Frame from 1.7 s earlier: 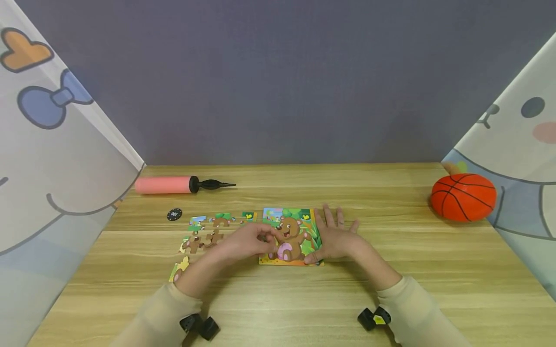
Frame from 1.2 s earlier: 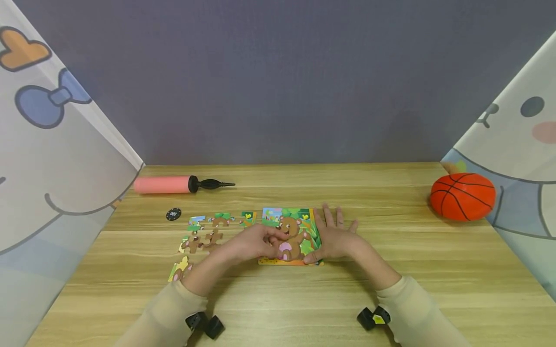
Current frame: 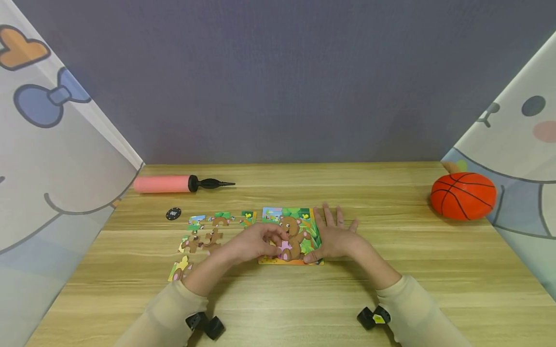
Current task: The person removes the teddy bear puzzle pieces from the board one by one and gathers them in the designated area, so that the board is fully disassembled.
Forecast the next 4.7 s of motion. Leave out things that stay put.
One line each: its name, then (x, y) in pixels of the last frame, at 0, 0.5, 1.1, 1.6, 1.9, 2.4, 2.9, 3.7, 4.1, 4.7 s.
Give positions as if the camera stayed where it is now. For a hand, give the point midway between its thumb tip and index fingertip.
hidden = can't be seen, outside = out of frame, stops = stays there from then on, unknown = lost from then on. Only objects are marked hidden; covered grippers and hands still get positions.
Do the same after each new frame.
puzzle piece with bear's pink belly and foot: (289, 251) (288, 250) (284, 248) (272, 247) (264, 248) (249, 251) (241, 250) (221, 261) (213, 266) (211, 266)
left hand: (283, 252) (282, 249) (277, 247) (264, 247) (255, 249) (239, 251) (229, 251) (209, 263) (202, 266) (202, 259)

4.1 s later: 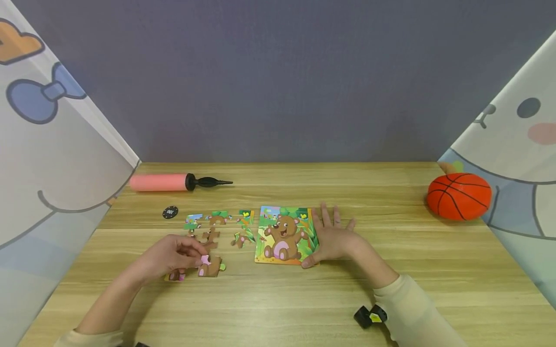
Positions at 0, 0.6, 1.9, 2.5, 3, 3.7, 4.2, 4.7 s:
left hand: (199, 266) (199, 258) (268, 249) (288, 251) (301, 249) (304, 249) (303, 245) (296, 240)

